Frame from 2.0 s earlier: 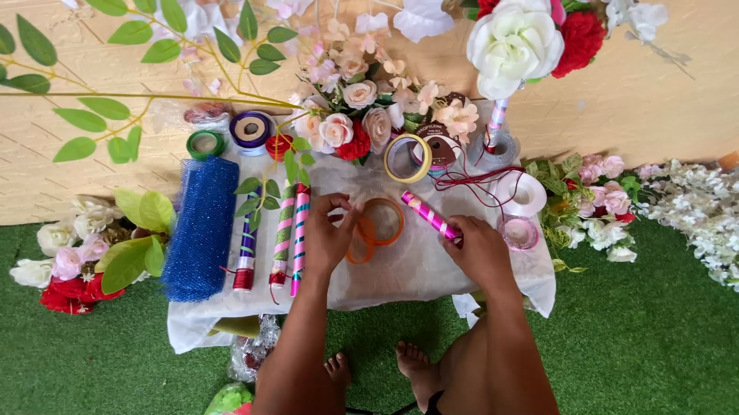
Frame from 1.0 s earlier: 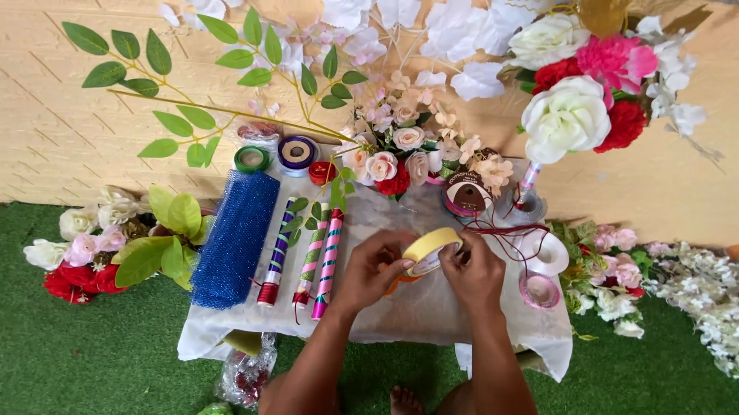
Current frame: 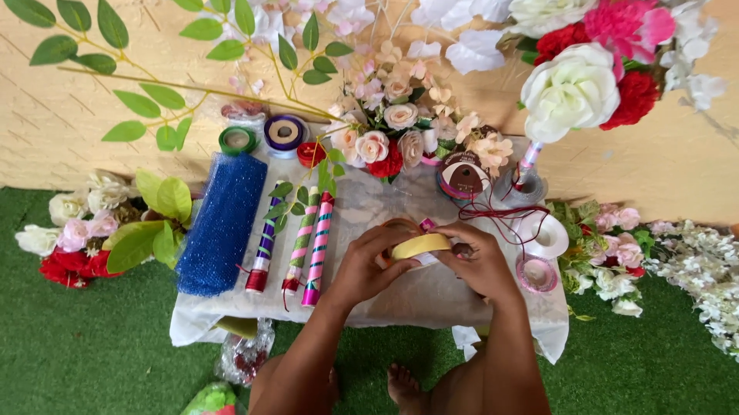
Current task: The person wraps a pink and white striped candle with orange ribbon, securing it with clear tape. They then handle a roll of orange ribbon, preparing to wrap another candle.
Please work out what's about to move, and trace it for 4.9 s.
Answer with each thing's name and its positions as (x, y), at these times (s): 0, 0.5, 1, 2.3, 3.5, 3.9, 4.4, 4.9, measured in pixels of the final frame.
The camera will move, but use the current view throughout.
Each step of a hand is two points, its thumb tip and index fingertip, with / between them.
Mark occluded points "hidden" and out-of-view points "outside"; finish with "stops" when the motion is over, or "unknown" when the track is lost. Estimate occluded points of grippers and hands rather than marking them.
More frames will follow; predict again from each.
yellow tape roll: (420, 248) (433, 265) (432, 266) (430, 265) (432, 267) (431, 267) (428, 246) (412, 232)
left hand: (428, 258)/(427, 224) (417, 269)/(424, 249) (412, 257)/(421, 249) (410, 251)/(413, 250) (414, 250)/(418, 251) (411, 247)/(417, 248) (419, 247)/(422, 226) (425, 253)/(423, 229)
right hand: (437, 254)/(434, 231) (444, 257)/(438, 235) (442, 259)/(438, 238) (441, 261)/(438, 241) (440, 259)/(437, 242) (439, 256)/(434, 240) (443, 237)/(440, 222) (431, 240)/(434, 225)

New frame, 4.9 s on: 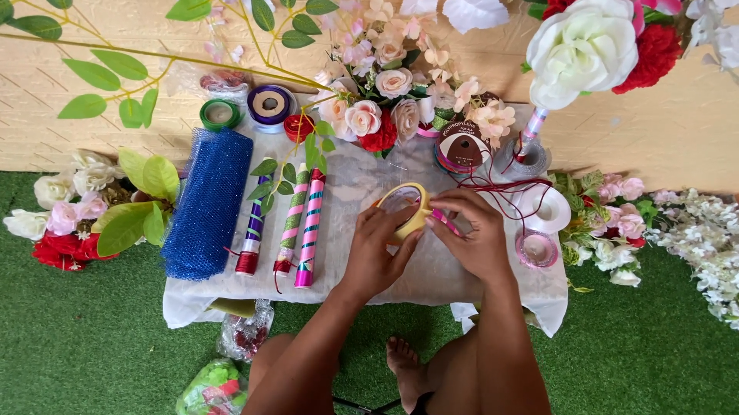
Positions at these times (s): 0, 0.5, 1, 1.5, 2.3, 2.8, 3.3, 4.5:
yellow tape roll: (403, 212) (392, 197) (383, 197) (379, 203) (382, 215) (380, 216) (364, 202) (412, 167)
orange ribbon roll with loose end: (370, 224) (370, 224) (370, 224) (370, 224) (370, 224) (370, 224) (370, 224) (386, 220)
left hand: (418, 233)/(416, 208) (412, 222)/(415, 201) (405, 220)/(409, 199) (401, 217)/(400, 209) (391, 211)/(389, 218) (389, 212)/(387, 219) (350, 192)/(362, 201) (394, 230)/(376, 225)
right hand: (424, 219)/(428, 203) (426, 206)/(426, 206) (416, 208)/(426, 195) (407, 215)/(407, 210) (403, 216)/(399, 214) (400, 217)/(399, 218) (431, 216)/(450, 180) (431, 176)/(453, 146)

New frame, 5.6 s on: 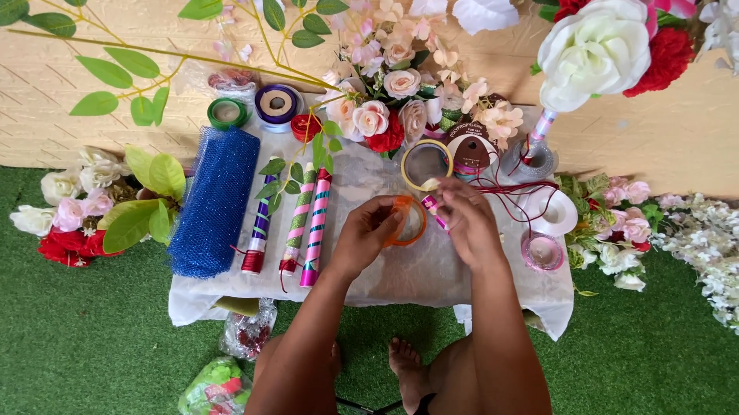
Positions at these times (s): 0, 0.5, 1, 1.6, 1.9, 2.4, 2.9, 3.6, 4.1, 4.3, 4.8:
pink and white striped candle: (449, 228) (449, 228) (449, 228) (449, 228) (449, 228) (453, 228) (456, 229) (435, 241) (436, 236) stops
small piece of yellowish tape: (431, 184) (417, 200) (415, 200) (413, 198) (414, 199) (408, 197) (402, 193) (397, 188) (392, 185) (398, 189) (401, 190)
left hand: (402, 214)/(407, 204) (404, 215)/(410, 204) (407, 217)/(413, 202) (411, 217)/(416, 198) (411, 218)/(415, 198) (401, 217)/(405, 203) (397, 214)/(401, 204) (398, 206)/(398, 202) (388, 202)/(391, 204) (396, 205)/(398, 206) (399, 207)/(397, 196)
right hand: (447, 194)/(441, 181) (423, 208)/(419, 194) (413, 207)/(417, 195) (409, 203)/(416, 195) (410, 203)/(418, 194) (423, 202)/(438, 176) (445, 233)/(454, 217) (419, 237)/(426, 218) (426, 221)/(424, 206) (426, 224)/(422, 210) (429, 218)/(418, 205)

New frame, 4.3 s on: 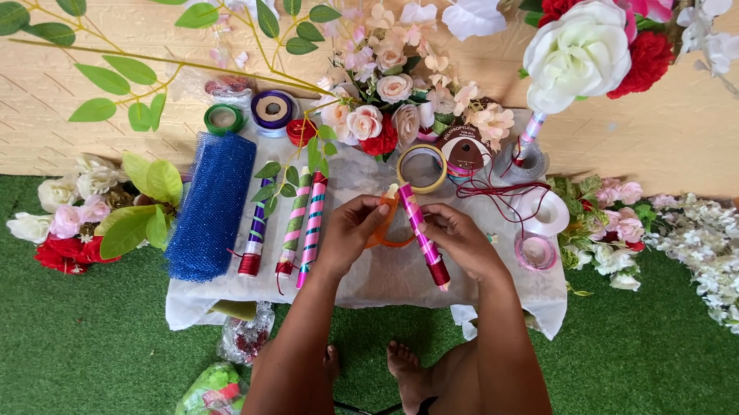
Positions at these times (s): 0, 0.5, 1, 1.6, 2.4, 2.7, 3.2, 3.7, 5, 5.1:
small piece of yellowish tape: (391, 190) (394, 191) (407, 200) (406, 198) (394, 196) (398, 193) (401, 191) (400, 190) (393, 197) (394, 197)
left hand: (390, 206)/(392, 207) (393, 208)/(391, 198) (402, 218)/(395, 205) (399, 217)/(389, 205) (388, 209)/(379, 200) (391, 208)/(381, 201) (396, 208)/(386, 194) stops
right hand: (419, 224)/(416, 211) (422, 219)/(412, 206) (417, 226)/(405, 212) (417, 227)/(406, 213) (400, 241)/(403, 216) (399, 239)/(402, 215) (401, 241)/(402, 215) stops

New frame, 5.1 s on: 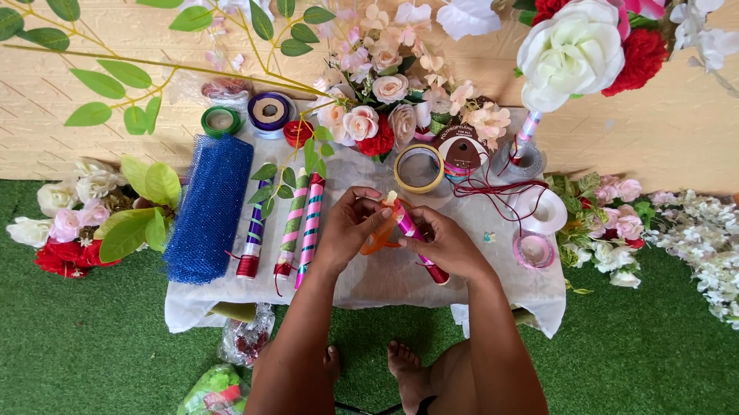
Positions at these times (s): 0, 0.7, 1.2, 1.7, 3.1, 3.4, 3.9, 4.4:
pink and white striped candle: (419, 240) (418, 240) (417, 235) (421, 235) (412, 241) (446, 232) (445, 229) (432, 233)
orange ribbon roll with loose end: (381, 228) (378, 230) (375, 227) (384, 227) (384, 227) (384, 227) (395, 221) (394, 219)
small piece of yellowish tape: (390, 197) (388, 199) (380, 195) hidden hidden hidden hidden (388, 181)
small shiny pink wrapper piece: hidden hidden hidden hidden (371, 199) (356, 203) (363, 186) (363, 186)
left hand: (393, 212)/(383, 196) (390, 209)/(379, 196) (381, 207)/(371, 192) (374, 200)/(362, 190) (377, 203)/(368, 181) (362, 212)/(359, 192) (397, 221)/(379, 203) (384, 209)/(385, 193)
right hand: (399, 245)/(400, 219) (398, 246)/(399, 220) (399, 230)/(397, 205) (408, 228)/(407, 196) (403, 247)/(396, 219) (436, 227)/(433, 200) (431, 226)/(433, 198) (418, 226)/(416, 199)

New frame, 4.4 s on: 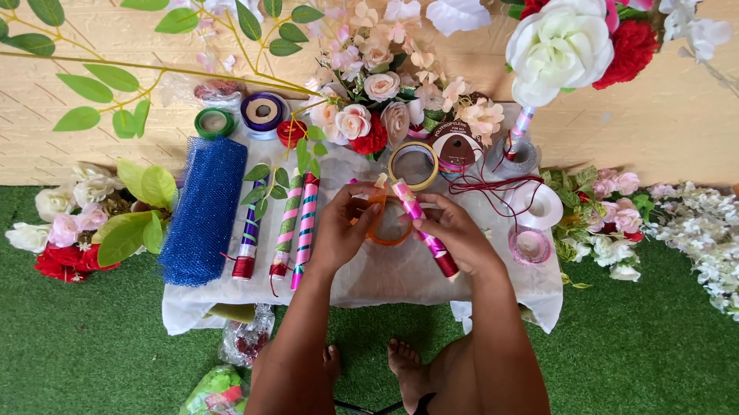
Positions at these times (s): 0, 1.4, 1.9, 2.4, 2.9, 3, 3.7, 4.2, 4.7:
pink and white striped candle: (426, 231) (411, 237) (412, 239) (403, 236) (398, 235) (399, 235) (403, 251) (408, 283) (410, 293)
orange ribbon roll with loose end: (386, 218) (380, 220) (377, 222) (373, 226) (369, 227) (370, 227) (381, 222) (385, 239) (388, 242)
small piece of yellowish tape: (381, 180) (383, 190) (380, 196) (377, 199) (373, 200) (373, 200) (381, 213) hidden hidden
left hand: (378, 208)/(378, 192) (384, 205)/(370, 182) (385, 211)/(377, 185) (384, 215)/(371, 179) (382, 217)/(367, 180) (381, 217)/(367, 179) (391, 231)/(378, 182) (393, 246)/(390, 195) (397, 253)/(397, 198)
right hand: (411, 224)/(410, 197) (392, 230)/(390, 202) (394, 237)/(390, 207) (388, 232)/(403, 181) (386, 227)/(375, 202) (385, 226)/(374, 199) (396, 218)/(384, 202) (395, 220)/(389, 221) (404, 229)/(396, 235)

